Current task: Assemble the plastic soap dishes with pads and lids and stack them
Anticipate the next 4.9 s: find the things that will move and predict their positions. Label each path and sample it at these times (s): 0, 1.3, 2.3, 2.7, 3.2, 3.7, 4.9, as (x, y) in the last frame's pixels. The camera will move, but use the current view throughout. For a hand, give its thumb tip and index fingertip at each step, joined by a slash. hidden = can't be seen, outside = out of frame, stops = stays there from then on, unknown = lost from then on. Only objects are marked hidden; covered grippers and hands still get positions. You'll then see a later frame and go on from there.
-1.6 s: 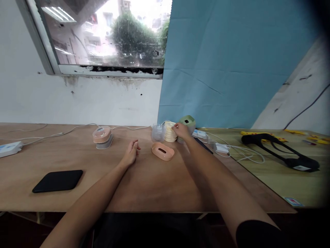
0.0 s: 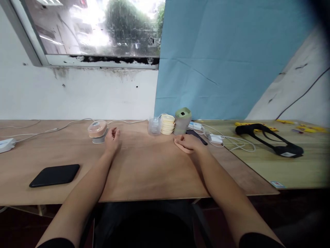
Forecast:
clear plastic lid: (97, 127) (133, 131) (158, 145) (159, 123) (155, 122) stops
pink slotted soap tray: (97, 131) (133, 136) (145, 146) stops
cream soap dish base: (98, 135) (134, 140) (145, 152) stops
left hand: (118, 130)/(116, 128) (131, 142)/(127, 129) (141, 155)/(139, 136) (141, 153)/(139, 136) (141, 152)/(139, 136) (141, 152)/(139, 136) (141, 157)/(138, 137)
right hand: (176, 141)/(181, 142) (157, 147)/(155, 134) (164, 136)/(162, 139) (170, 120)/(169, 118) (161, 115)/(165, 112) (156, 119)/(158, 120) (149, 145)/(148, 138)

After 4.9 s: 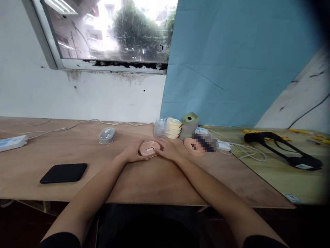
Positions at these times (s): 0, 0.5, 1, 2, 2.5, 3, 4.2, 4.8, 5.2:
pink slotted soap tray: (150, 149) (149, 144) (152, 141) (151, 142) (173, 131) hidden (190, 142) stops
cream soap dish base: (150, 155) (144, 148) (148, 149) (148, 156) (150, 152) (150, 153) (156, 142) (155, 137) (175, 114)
left hand: (146, 159)/(143, 139) (146, 151)/(138, 133) (146, 154)/(140, 133) (138, 138)/(138, 143) (143, 146)/(144, 143) (145, 149)/(144, 146) (147, 147)/(148, 143) (141, 138)/(144, 136) (146, 147)/(146, 140)
right hand: (154, 148)/(153, 141) (152, 151)/(149, 144) (157, 142)/(156, 146) (152, 155)/(150, 140) (172, 142)/(178, 136) unknown

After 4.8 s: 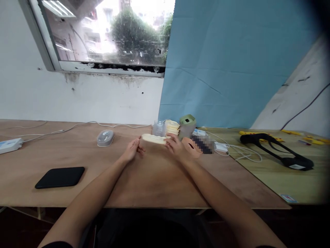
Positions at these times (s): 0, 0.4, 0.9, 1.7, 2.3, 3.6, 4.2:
cream soap dish base: (154, 139) (173, 116) (171, 121) (170, 121) (173, 121) stops
clear plastic lid: (105, 136) (105, 136) (105, 136) (105, 136) (111, 135) (147, 147) (145, 136)
gray slotted soap tray: (105, 139) (105, 139) (105, 139) (105, 139) (112, 139) (146, 152) (146, 153)
left hand: (140, 140)/(143, 138) (145, 149)/(145, 143) (145, 151)/(145, 143) (132, 140)/(131, 135) (115, 140)/(108, 135) (143, 155)/(140, 138) (137, 138)/(139, 140)
right hand: (167, 143)/(163, 140) (177, 120)/(177, 120) (173, 122)/(173, 123) (172, 122)/(171, 121) (155, 150)/(153, 150) (154, 147)/(153, 141) (148, 150)/(145, 145)

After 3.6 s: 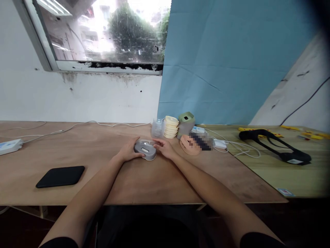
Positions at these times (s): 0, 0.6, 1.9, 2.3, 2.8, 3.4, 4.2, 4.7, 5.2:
clear plastic lid: (146, 145) (144, 134) (159, 126) (158, 123) stops
gray slotted soap tray: (145, 150) (145, 151) (148, 151) (145, 145) (145, 142) (148, 139) (187, 123) (188, 139) (190, 140)
cream soap dish base: (147, 158) (147, 158) (150, 159) (148, 155) (147, 149) (147, 154) stops
left hand: (143, 153)/(139, 137) (136, 136)/(138, 138) (147, 155)/(144, 143) (146, 153)/(141, 145) (144, 148)/(138, 135) (139, 141)/(138, 141) (145, 148)/(143, 141) (145, 150)/(143, 145) (148, 161)/(145, 145)
right hand: (153, 146)/(152, 140) (147, 149)/(144, 144) (159, 127)/(157, 122) (152, 156)/(150, 145) (155, 149)/(153, 144) (161, 142)/(160, 133) (179, 133)/(180, 136) (188, 140)/(192, 143) (177, 137)/(179, 138)

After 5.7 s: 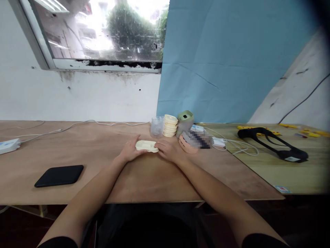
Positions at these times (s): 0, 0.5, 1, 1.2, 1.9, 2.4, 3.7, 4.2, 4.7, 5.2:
cream soap dish base: (147, 146) (179, 108) (170, 117) (169, 118) (169, 117) (170, 116) (171, 116) (171, 116) (173, 117) (173, 118)
right hand: (158, 149)/(153, 148) (180, 111)/(180, 113) (175, 114)/(181, 114) (175, 117)/(179, 116) (170, 120)/(173, 122) (170, 124)/(173, 123) (169, 124)/(172, 124) (169, 125)/(172, 126) stops

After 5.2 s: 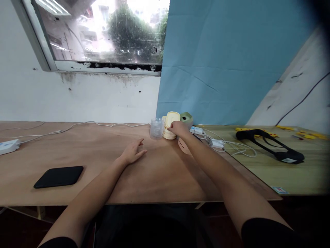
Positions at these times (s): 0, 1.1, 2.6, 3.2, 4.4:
cream soap dish base: (173, 120) (172, 121) (172, 120) (171, 123) (172, 126)
left hand: (146, 151)/(144, 139) (146, 152)/(145, 140) (178, 144)/(176, 134) (175, 143)/(171, 137) (142, 153)/(139, 146)
right hand: (169, 129)/(172, 128) (170, 128)/(171, 127) (172, 127)/(173, 126) (171, 130)/(172, 130) (151, 149)/(152, 150)

